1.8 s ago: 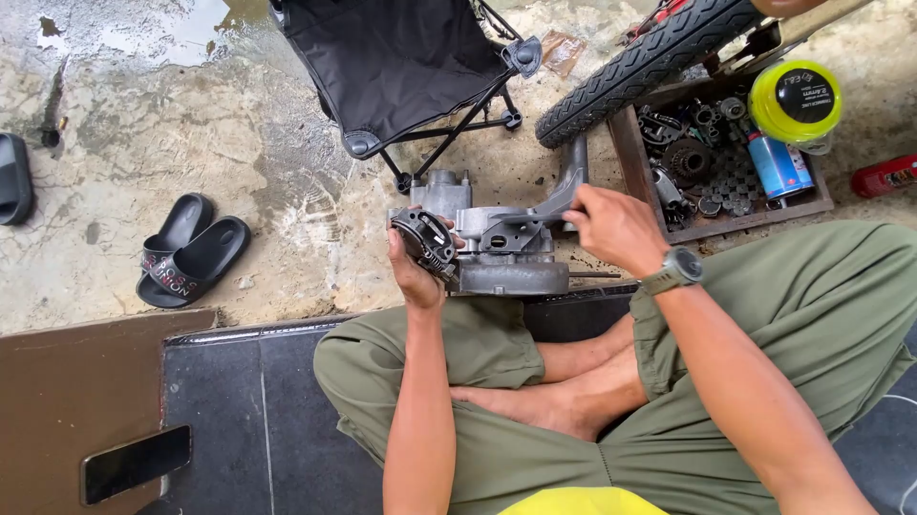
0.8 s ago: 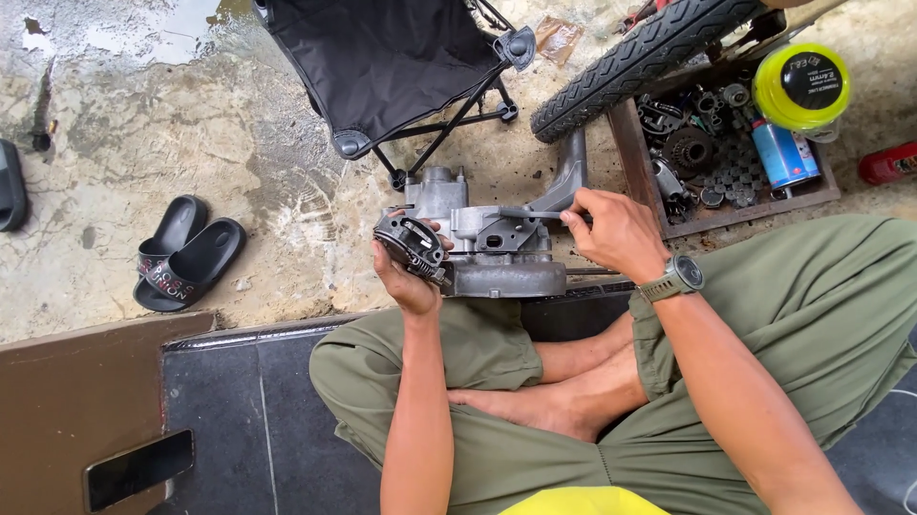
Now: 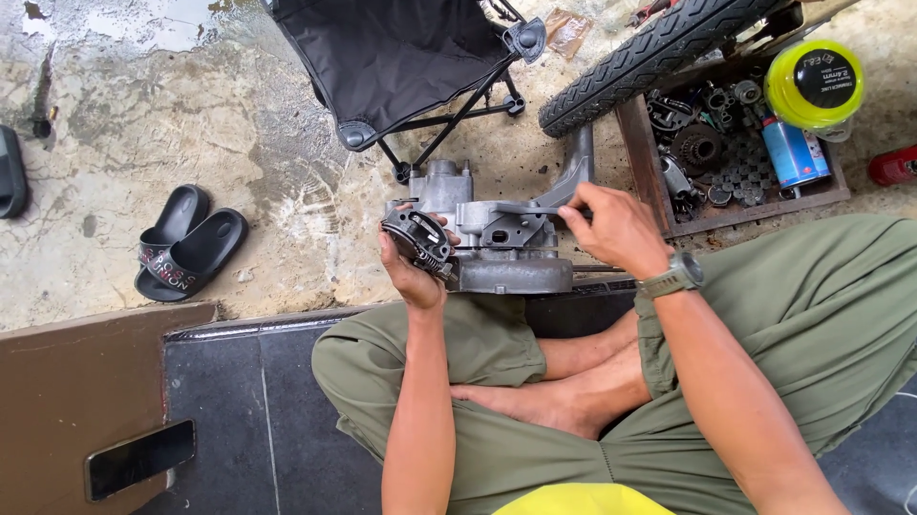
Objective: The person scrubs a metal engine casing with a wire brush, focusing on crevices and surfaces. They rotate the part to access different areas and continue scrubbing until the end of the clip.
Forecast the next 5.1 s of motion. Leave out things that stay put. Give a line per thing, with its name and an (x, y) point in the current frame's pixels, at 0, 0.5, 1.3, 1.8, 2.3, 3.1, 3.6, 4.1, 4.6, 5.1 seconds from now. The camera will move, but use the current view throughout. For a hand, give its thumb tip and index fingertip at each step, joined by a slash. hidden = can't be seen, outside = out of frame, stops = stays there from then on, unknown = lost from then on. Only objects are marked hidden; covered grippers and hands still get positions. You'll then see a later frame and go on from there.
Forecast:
dark wire brush: (539, 209) (553, 205) (561, 204) (550, 203) (513, 206) (486, 195) (492, 208) (484, 216) (504, 209) (482, 207)
left hand: (377, 238)/(406, 208) (379, 235)/(407, 206) (383, 233)/(410, 205) (384, 233)/(409, 205) (366, 239)/(397, 211) (364, 236)/(390, 216) stops
right hand: (567, 214)/(571, 220) (580, 209)/(589, 213) (590, 208)/(597, 214) (576, 206)/(586, 211) (536, 210)/(551, 214) (505, 187)/(517, 186) (493, 204)/(508, 207) (493, 208)/(505, 207) (513, 202)/(537, 202) (493, 204)/(511, 202)

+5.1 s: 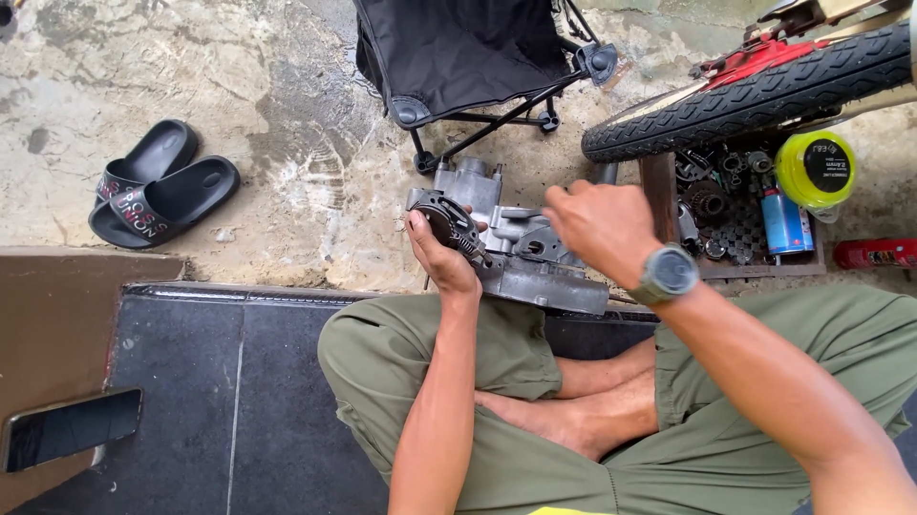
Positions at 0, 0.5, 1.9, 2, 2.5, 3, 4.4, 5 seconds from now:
dark wire brush: (536, 213) (510, 209) (533, 210) (544, 211) (532, 210) (509, 209) (528, 209) (516, 211)
right hand: (552, 212)/(565, 214) (525, 207)/(539, 204) (549, 196)/(561, 203) (564, 202)/(581, 203) (548, 205)/(566, 210) (527, 206)/(541, 205) (548, 200)/(555, 203) (535, 198)/(548, 201)

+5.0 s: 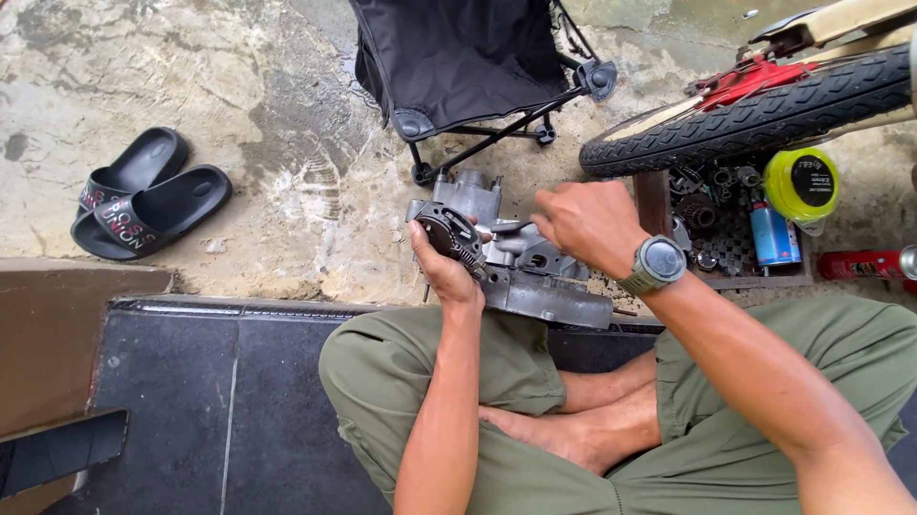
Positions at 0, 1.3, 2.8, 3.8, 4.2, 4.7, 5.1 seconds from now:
dark wire brush: (519, 225) (515, 243) (528, 241) (636, 222) (610, 251) (637, 255) (717, 190)
round clutch assembly with springs: (449, 235) (447, 236) (444, 237) (451, 232) (531, 251) (621, 287) (713, 211)
left hand: (413, 225)/(449, 214) (408, 225)/(447, 214) (404, 226)/(444, 213) (412, 220)/(452, 209) (531, 258)/(528, 210) (634, 297)/(623, 243) (595, 251)/(596, 225)
right hand: (537, 212)/(550, 215) (526, 236)/(538, 218) (539, 233)/(560, 233) (657, 235)/(656, 228) (617, 282)/(620, 266) (623, 306)/(631, 260) (715, 223)/(730, 223)

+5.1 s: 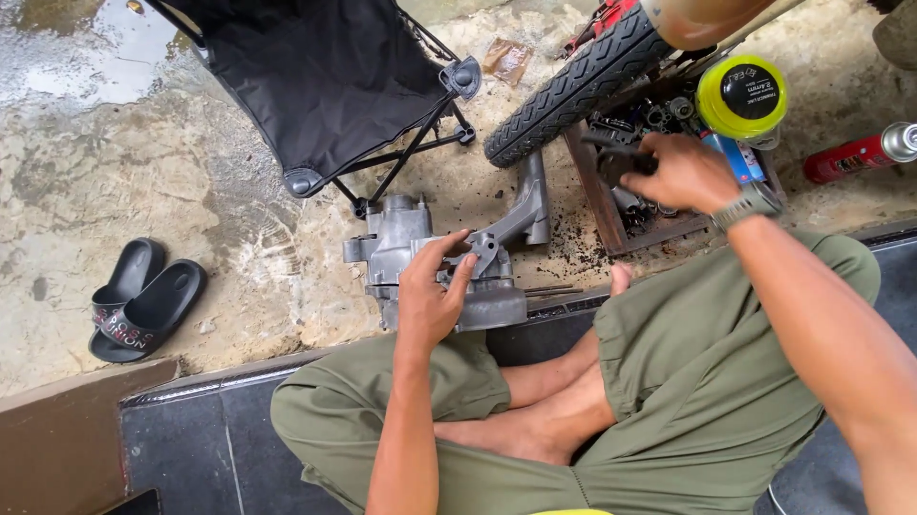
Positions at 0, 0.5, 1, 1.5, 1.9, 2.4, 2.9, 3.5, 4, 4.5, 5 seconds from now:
dark wire brush: (619, 146) (623, 142) (481, 208) (419, 207) (373, 229) (374, 246) (378, 239) (409, 200) stops
left hand: (473, 257)/(468, 231) (368, 222)/(371, 203) (320, 180)/(337, 200) (323, 192)/(336, 207) (299, 205)/(308, 207) (262, 209)/(269, 200) (261, 207)/(267, 199) (281, 210)/(290, 206) (263, 212)/(274, 205) stops
right hand: (626, 180)/(644, 175) (625, 155)/(640, 149) (503, 203)/(501, 206) (446, 211)/(435, 204) (391, 218)/(386, 225) (393, 235)/(392, 236) (397, 231)/(397, 233) (413, 209)/(413, 204) (422, 203)/(425, 199) (421, 212)/(425, 208) (415, 210)/(421, 208)

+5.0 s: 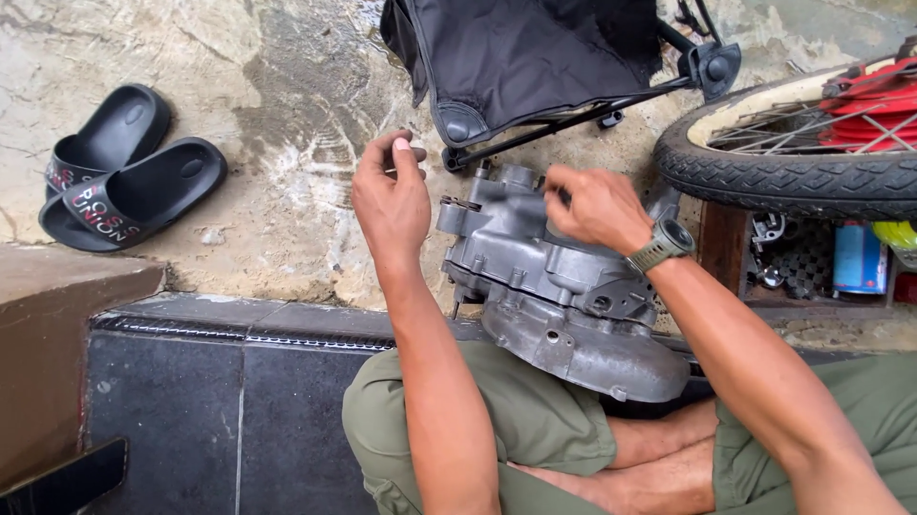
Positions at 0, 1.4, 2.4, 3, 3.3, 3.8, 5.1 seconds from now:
dark wire brush: (552, 187) (551, 202) (575, 218) (569, 232) (560, 235) (584, 223) (578, 237)
left hand: (396, 146)/(408, 136) (409, 142)/(421, 135) (433, 149)/(442, 146) (477, 171)/(475, 170) (498, 195)/(471, 174) (501, 214)/(470, 185) (498, 211)/(468, 187)
right hand: (552, 203)/(555, 200) (581, 214)/(585, 214) (609, 228)/(609, 231) (602, 234)/(600, 243) (594, 241)/(596, 246) (614, 220)/(618, 228) (600, 236)/(602, 243)

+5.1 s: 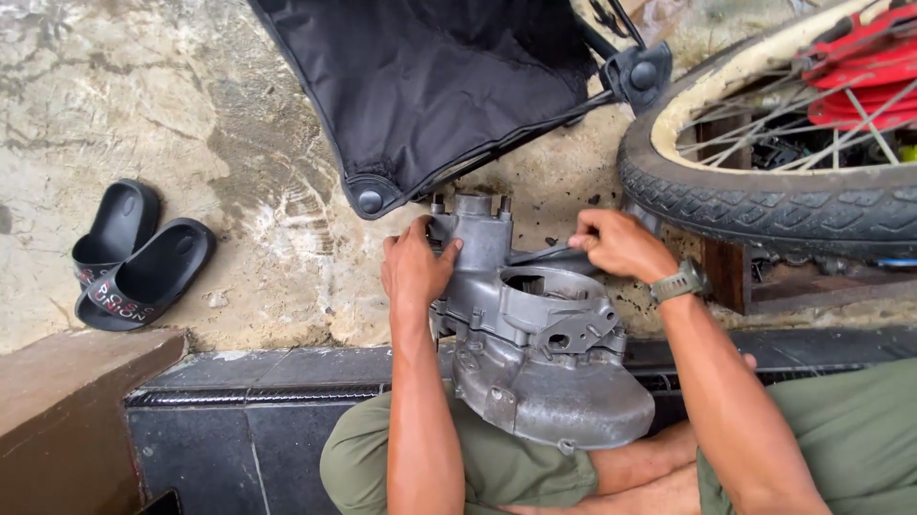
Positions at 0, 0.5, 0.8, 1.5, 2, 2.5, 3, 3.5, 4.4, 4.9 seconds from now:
dark wire brush: (550, 253) (563, 253) (569, 251) (606, 274) (636, 244) (611, 242) (625, 245) (652, 245) (651, 246) (639, 254)
left hand: (458, 245)/(428, 222) (457, 245)/(429, 222) (450, 243)/(436, 225) (639, 415)/(601, 354) (602, 304)/(563, 264) (597, 290)/(557, 273) (602, 291)/(559, 277) (600, 296)/(571, 292) stops
right hand: (572, 250)/(577, 256) (594, 253)/(598, 256) (595, 244)/(601, 246) (631, 284)/(619, 278) (669, 262)/(646, 248) (643, 247)/(623, 244) (649, 251)/(643, 252) (678, 238)/(679, 234) (679, 237)/(687, 241) (660, 251)/(660, 250)

